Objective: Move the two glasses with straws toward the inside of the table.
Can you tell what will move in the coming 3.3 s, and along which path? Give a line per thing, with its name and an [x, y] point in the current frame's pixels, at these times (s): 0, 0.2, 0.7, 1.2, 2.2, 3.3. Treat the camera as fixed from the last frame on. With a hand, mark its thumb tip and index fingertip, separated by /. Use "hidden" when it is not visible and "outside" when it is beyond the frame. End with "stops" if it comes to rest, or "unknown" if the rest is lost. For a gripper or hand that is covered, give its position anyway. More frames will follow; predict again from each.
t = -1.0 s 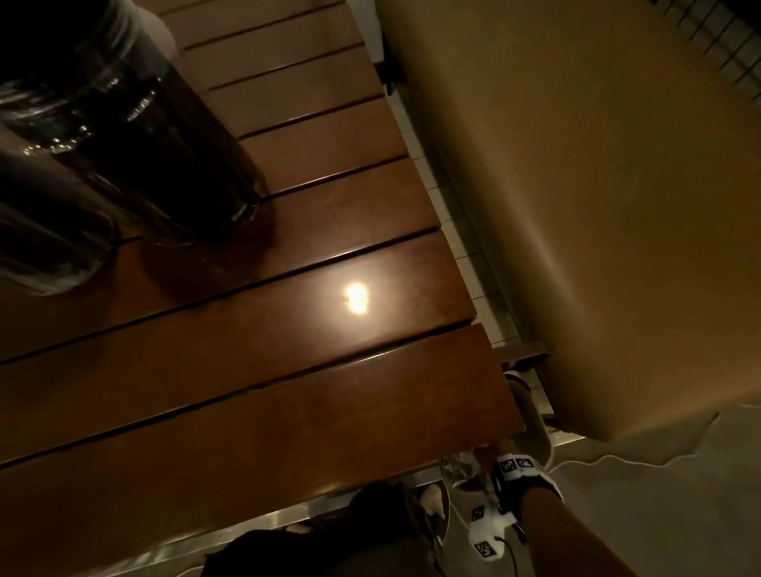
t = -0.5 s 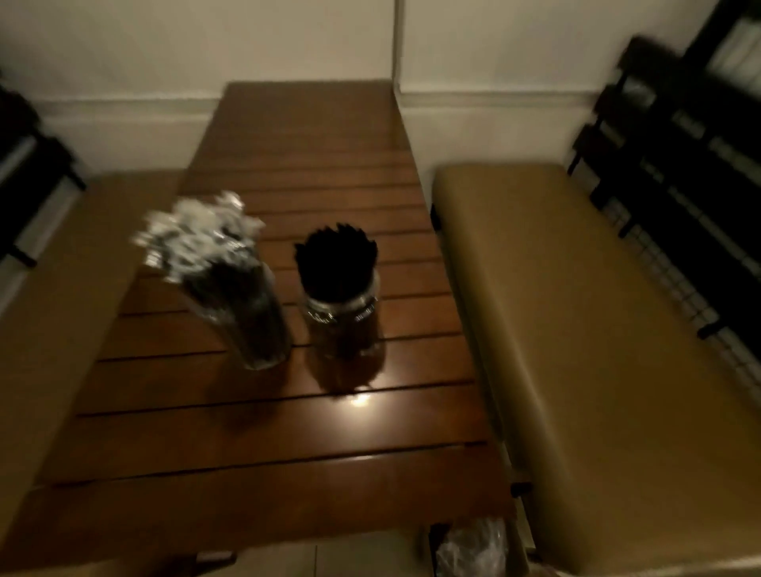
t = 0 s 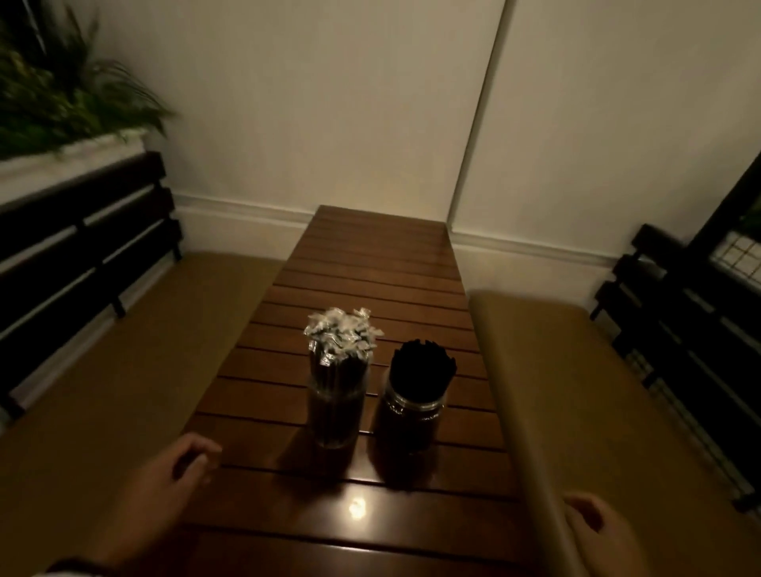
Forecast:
tall glass of wrapped straws: [339, 381] [339, 381] [340, 381] [342, 368] [349, 301] [355, 258]
glass jar of black straws: [414, 396] [414, 396] [410, 395] [403, 380] [397, 306] [392, 270]
left hand: [205, 459]/[218, 460] [277, 421]/[277, 407] [343, 410]/[331, 357] [356, 382]/[326, 343] [364, 301]/[340, 280] [369, 256]/[346, 247]
right hand: [563, 512]/[556, 506] [500, 441]/[502, 426] [400, 418]/[421, 376] [390, 394]/[420, 361] [387, 314]/[415, 292] [392, 271]/[429, 255]

